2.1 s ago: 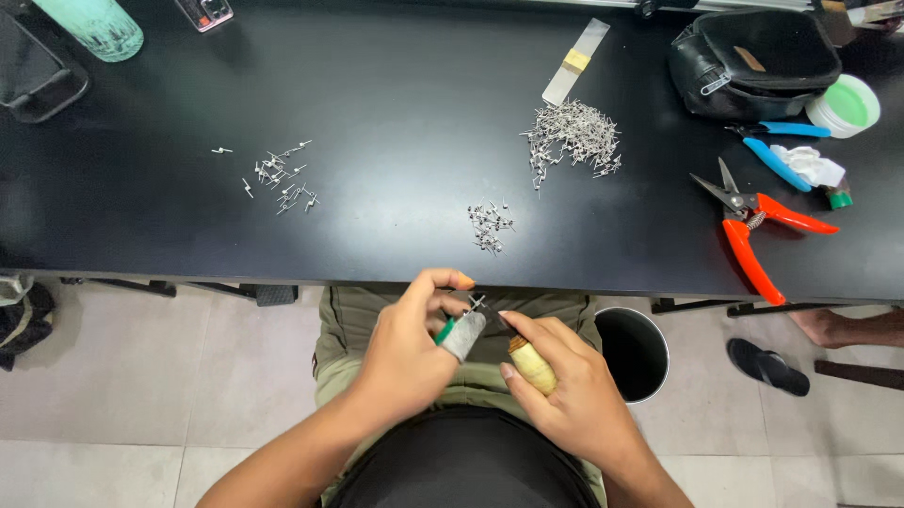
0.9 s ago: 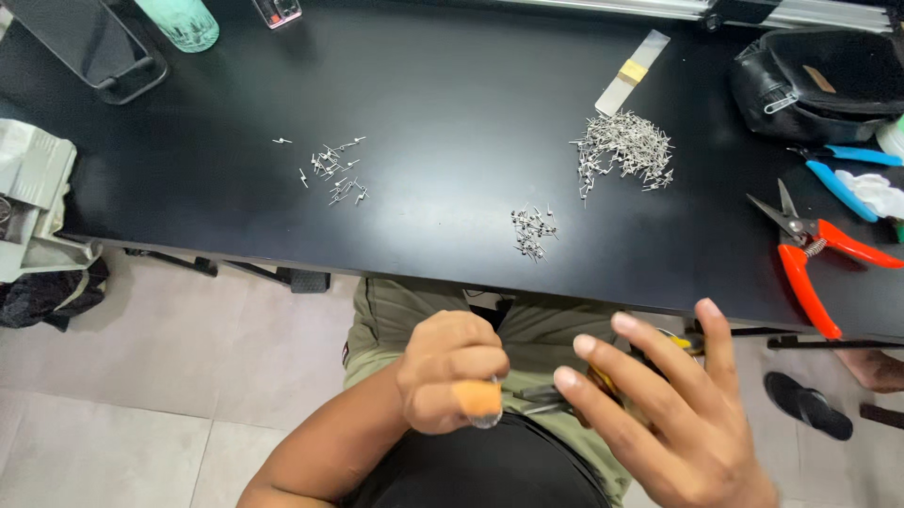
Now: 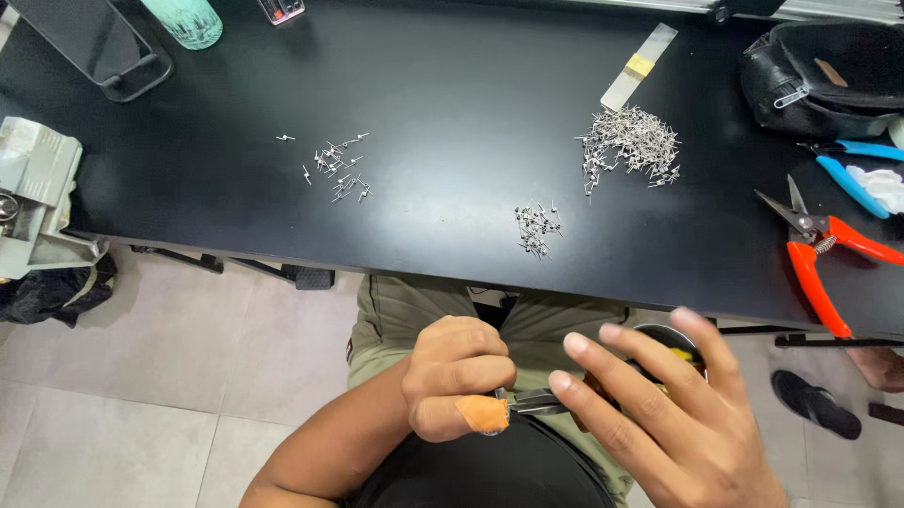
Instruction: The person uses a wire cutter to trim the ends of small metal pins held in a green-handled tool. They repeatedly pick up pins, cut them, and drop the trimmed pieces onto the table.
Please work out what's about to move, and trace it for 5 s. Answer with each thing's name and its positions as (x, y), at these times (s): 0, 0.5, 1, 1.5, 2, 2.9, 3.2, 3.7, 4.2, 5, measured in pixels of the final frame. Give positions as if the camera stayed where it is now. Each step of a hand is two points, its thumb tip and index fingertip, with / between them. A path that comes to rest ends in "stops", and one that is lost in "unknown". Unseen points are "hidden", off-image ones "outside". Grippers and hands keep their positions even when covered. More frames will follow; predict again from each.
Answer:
green-handled tool: hidden hidden hidden (352, 234) (317, 204) (539, 327) (518, 336) (485, 311) (489, 316) (483, 306)
pliers with yellow padded handle: (586, 392) (591, 387) (588, 354) (670, 262) (598, 195) (650, 310) (633, 333) (574, 362) (566, 360) (565, 364)
small metal pin: hidden hidden hidden hidden hidden hidden (559, 331) (530, 287) (536, 296) (534, 296)
left hand: (495, 398)/(483, 403) (492, 394)/(483, 399) (486, 393)/(480, 388) (371, 208)/(365, 186) (331, 196)/(325, 169) (549, 330)/(580, 308) (532, 350)/(570, 325) (526, 310)/(537, 284) (530, 318)/(545, 291) (494, 320)/(533, 290)
right hand: (588, 399)/(561, 381) (590, 399)/(563, 372) (604, 362)/(575, 335) (635, 263)/(660, 211) (573, 216)/(584, 180) (589, 311)/(617, 290) (571, 336)/(597, 318) (546, 367)/(558, 313) stops

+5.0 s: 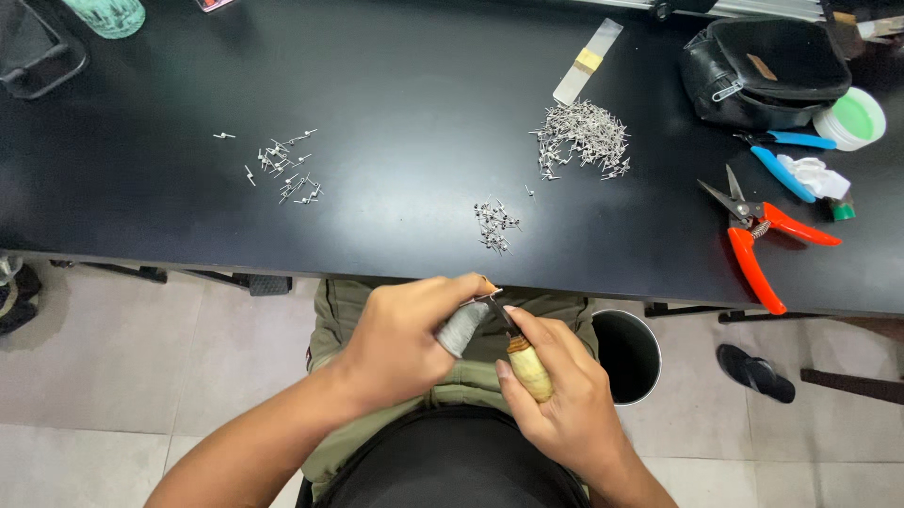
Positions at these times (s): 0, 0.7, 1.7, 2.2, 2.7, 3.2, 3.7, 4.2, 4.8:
green-handled tool: (441, 308) (436, 299) (412, 295) (271, 217) (328, 251) (387, 286) (449, 323) (446, 321) (442, 318)
pliers with yellow padded handle: (525, 361) (522, 359) (596, 305) (537, 185) (620, 311) (561, 335) (529, 367) stops
small metal pin: (492, 295) (484, 284) (464, 283) hidden hidden hidden hidden hidden hidden
small metal pin: hidden hidden hidden hidden hidden (514, 301) (494, 298) (500, 292) (490, 297)
left hand: (452, 322)/(490, 290) (438, 308)/(482, 285) (449, 298)/(464, 287) (275, 226)/(286, 166) (511, 327)/(546, 312) (493, 326)/(515, 292) (478, 323)/(499, 293) (446, 334)/(492, 286) (480, 312)/(492, 297)
right hand: (504, 364)/(510, 312) (500, 368)/(503, 312) (555, 314)/(560, 272) (527, 204)/(537, 179) (567, 309)/(590, 290) (526, 351)/(558, 282) (505, 371)/(510, 318) stops

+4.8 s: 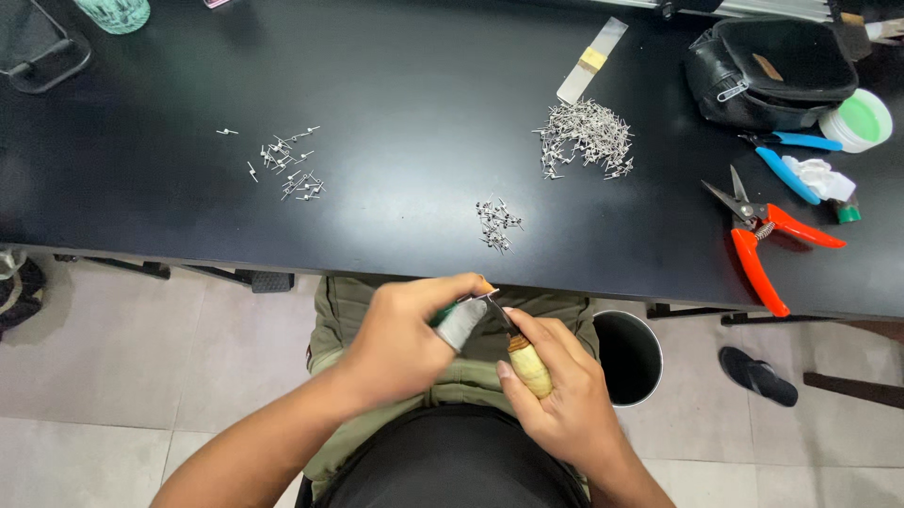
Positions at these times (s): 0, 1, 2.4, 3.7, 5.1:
left hand: (481, 309)/(492, 294) (462, 318)/(489, 296) (479, 299)/(484, 292) (484, 325)/(492, 309) (437, 339)/(480, 312)

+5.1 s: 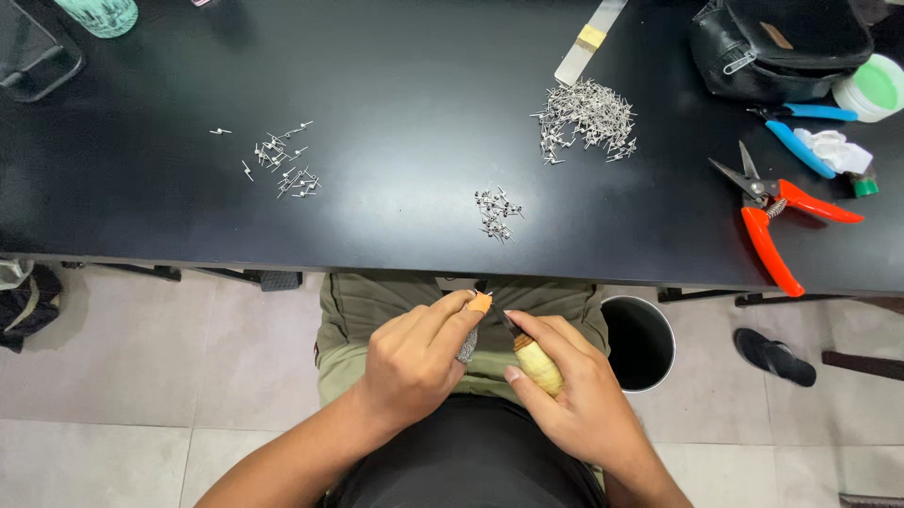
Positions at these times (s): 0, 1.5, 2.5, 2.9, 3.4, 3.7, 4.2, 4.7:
pliers with yellow padded handle: (534, 360) (551, 414) (544, 415) (634, 223) (646, 203) stops
orange-handled wire cutter: (766, 203) (766, 203) (766, 203) (766, 203) (782, 214) (584, 327) (543, 317) (559, 313)
small metal pin: (484, 294) (471, 440) (476, 421) hidden hidden hidden hidden hidden
left hand: (437, 333)/(479, 304) (461, 420)/(440, 436) (468, 421)/(456, 419) (498, 374)/(504, 370) (493, 242)/(506, 250) (509, 257)/(518, 258) (516, 266)/(521, 265) (503, 250)/(518, 255)
right hand: (512, 370)/(507, 315) (558, 390)/(518, 397) (543, 410)/(524, 390) (606, 249)/(614, 183) (757, 213)/(791, 171) (574, 341)/(584, 268) (536, 338)/(547, 267) (551, 322)/(552, 268)

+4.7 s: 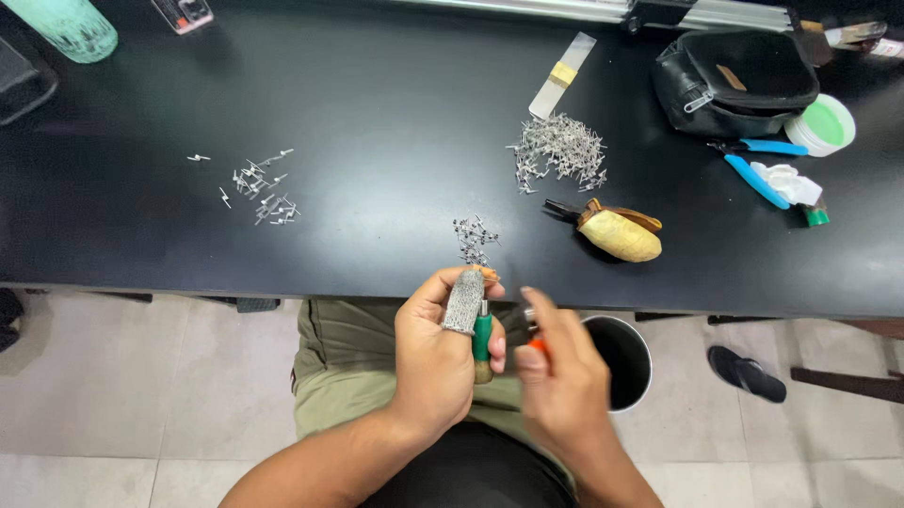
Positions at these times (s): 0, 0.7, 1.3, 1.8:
green-handled tool: (482, 340) (233, 237) (248, 247) (411, 290)
pliers with yellow padded handle: (613, 233) (604, 231) (608, 224) (513, 229)
orange-handled wire cutter: (535, 339) (741, 246) stops
left hand: (481, 278)/(495, 282) (260, 218)/(254, 204) (284, 220)/(271, 196) (449, 283)/(449, 254)
right hand: (527, 348)/(528, 295) (623, 237)/(622, 192) (551, 252)/(592, 176) (500, 249)/(501, 218)

